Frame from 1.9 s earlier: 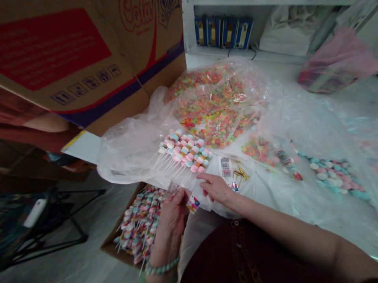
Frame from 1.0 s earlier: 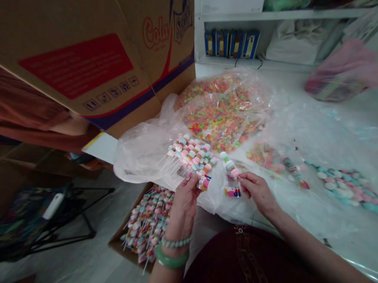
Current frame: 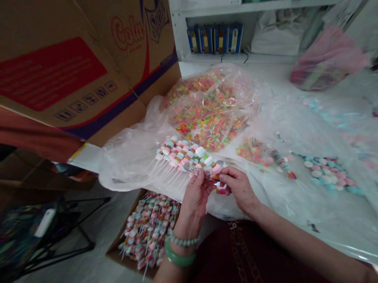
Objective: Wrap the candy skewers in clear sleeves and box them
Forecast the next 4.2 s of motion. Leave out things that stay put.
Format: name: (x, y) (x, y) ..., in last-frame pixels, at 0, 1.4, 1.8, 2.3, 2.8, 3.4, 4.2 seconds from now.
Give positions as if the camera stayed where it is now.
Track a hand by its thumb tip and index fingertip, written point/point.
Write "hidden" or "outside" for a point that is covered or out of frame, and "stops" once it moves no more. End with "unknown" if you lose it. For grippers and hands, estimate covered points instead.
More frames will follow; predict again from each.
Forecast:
pastel marshmallow skewer with green candy: (209, 161) (216, 187) stops
clear printed sleeve: (207, 178) (193, 176) (196, 174) (197, 173) (196, 172) (197, 173) (199, 177)
left hand: (202, 170)/(206, 172) (196, 176)/(198, 177) (199, 174)/(203, 173) (203, 178)/(205, 174) (206, 176)/(208, 179) (207, 177)/(209, 180) (209, 178)/(211, 181)
right hand: (221, 176)/(219, 178) (232, 197)/(228, 199) (230, 194)/(226, 197) (228, 199)/(228, 201) (228, 195)/(226, 198) (229, 193)/(225, 196) (228, 194)/(228, 196)

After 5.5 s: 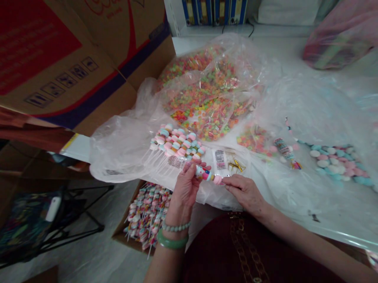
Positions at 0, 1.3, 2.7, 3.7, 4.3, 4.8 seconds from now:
pastel marshmallow skewer with green candy: (209, 175) (211, 173) (206, 170) (203, 164) (194, 169) (214, 186)
clear printed sleeve: (189, 167) (196, 165) (199, 166) (202, 163) (193, 168) (214, 185)
left hand: (196, 164)/(199, 162) (202, 161)/(207, 163) (198, 161)/(201, 161) (221, 173)/(217, 168) (214, 173)/(219, 176) (227, 203)/(231, 193)
right hand: (226, 186)/(218, 185) (224, 182)/(222, 185) (223, 187)/(225, 184) (223, 181)/(216, 171) (219, 196)/(214, 188) (226, 203)/(228, 210)

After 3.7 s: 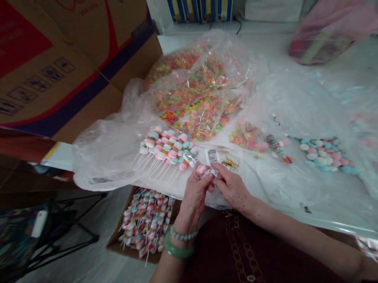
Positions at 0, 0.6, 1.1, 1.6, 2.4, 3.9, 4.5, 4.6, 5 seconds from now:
pastel marshmallow skewer with green candy: (196, 165) (187, 174) (208, 196) (235, 198) (212, 180) (214, 187) (225, 182) (221, 182) (216, 181)
clear printed sleeve: (195, 164) (185, 173) (207, 194) (236, 197) (212, 178) (214, 185) (225, 180) (221, 180) (216, 179)
gold twist tie: hidden hidden hidden hidden hidden (237, 171) (223, 180) (231, 170) (246, 164)
left hand: (214, 173)/(210, 168) (207, 174)/(213, 177) (221, 204)/(225, 193) (226, 209)/(224, 218) (210, 189)/(211, 195) (216, 196)/(218, 200) (226, 190)/(227, 193) (223, 188)/(224, 191) (218, 188)/(220, 190)
right hand: (217, 181)/(209, 172) (213, 197)/(208, 189) (220, 204)/(222, 210) (225, 197)/(226, 194) (242, 164)/(240, 166) (243, 171)/(247, 169) (234, 183)/(237, 187) (237, 175)/(240, 181) (244, 168)/(245, 170)

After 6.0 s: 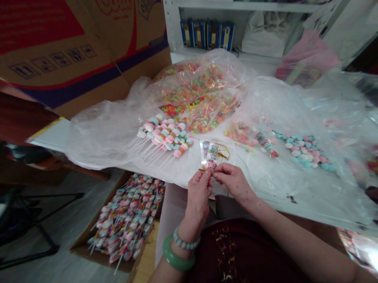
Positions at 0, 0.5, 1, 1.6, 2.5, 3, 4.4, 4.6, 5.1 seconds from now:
pastel marshmallow skewer with green candy: (212, 157) (227, 176) (222, 153) (219, 187) (258, 140) stops
clear printed sleeve: (212, 156) (228, 174) (223, 151) (221, 184) (257, 139) stops
gold twist tie: (207, 171) (213, 179) (214, 164) (227, 184) hidden hidden hidden hidden hidden
clear printed sleeve: (205, 152) (205, 152) (205, 152) (205, 152) (207, 156) (201, 154) (158, 182) (175, 179) (187, 165)
pink marshmallow skewer with orange candy: hidden hidden hidden hidden (182, 147) (182, 147) (190, 148) (196, 151) (192, 153)
left hand: (212, 169)/(210, 179) (221, 182)/(219, 195) (214, 178)/(218, 181) (228, 197)/(228, 193) (206, 156)/(203, 158) (212, 159)/(197, 148) (165, 178)/(163, 174) (178, 173)/(178, 171) (195, 160)/(195, 161)
right hand: (215, 175)/(215, 176) (218, 191)/(212, 181) (222, 173)/(218, 181) (227, 185)/(228, 191) (261, 161)/(257, 153) unknown

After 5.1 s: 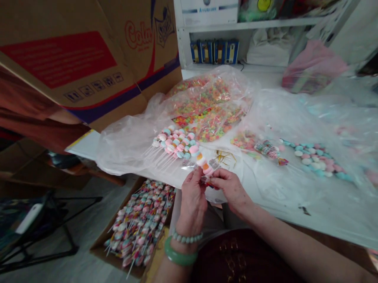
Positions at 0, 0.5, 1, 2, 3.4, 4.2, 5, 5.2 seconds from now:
clear printed sleeve: (196, 172) (181, 171) (169, 175) (182, 174) (180, 168) (188, 169) (183, 172) (180, 173)
pink marshmallow skewer with orange candy: (201, 160) (208, 167) (201, 180) (202, 182) (202, 183) (206, 179) (204, 183) (203, 182)
left hand: (204, 167)/(204, 169) (177, 172)/(179, 172) (163, 174)/(164, 173) (185, 172)/(187, 171) (189, 171)/(190, 169) (195, 172)/(197, 172) (189, 171)/(192, 172) (188, 171)/(190, 173)
right hand: (211, 181)/(214, 185) (224, 182)/(224, 187) (225, 190)/(220, 195) (220, 190)/(220, 195) (217, 194)/(216, 199) (218, 189)/(219, 194) (218, 193)/(219, 197) (221, 190)/(218, 194)

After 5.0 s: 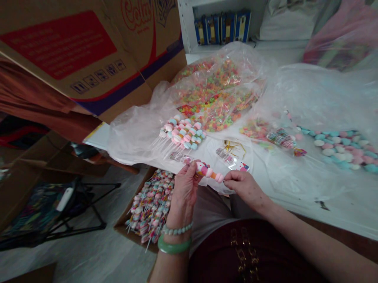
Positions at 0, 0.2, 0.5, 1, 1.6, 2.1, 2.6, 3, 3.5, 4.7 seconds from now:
clear printed sleeve: (189, 162) (186, 163) (189, 163) (191, 162) (190, 163) (186, 160) (186, 154) (193, 154) (193, 155) (197, 160)
left hand: (195, 161)/(198, 162) (194, 161)/(197, 163) (193, 161)/(196, 163) (196, 161)/(198, 162) (197, 164)/(198, 165) (194, 159)/(196, 159) (197, 157)/(198, 157) (201, 155)/(203, 156) (198, 155)/(201, 156) (207, 159)/(204, 159)

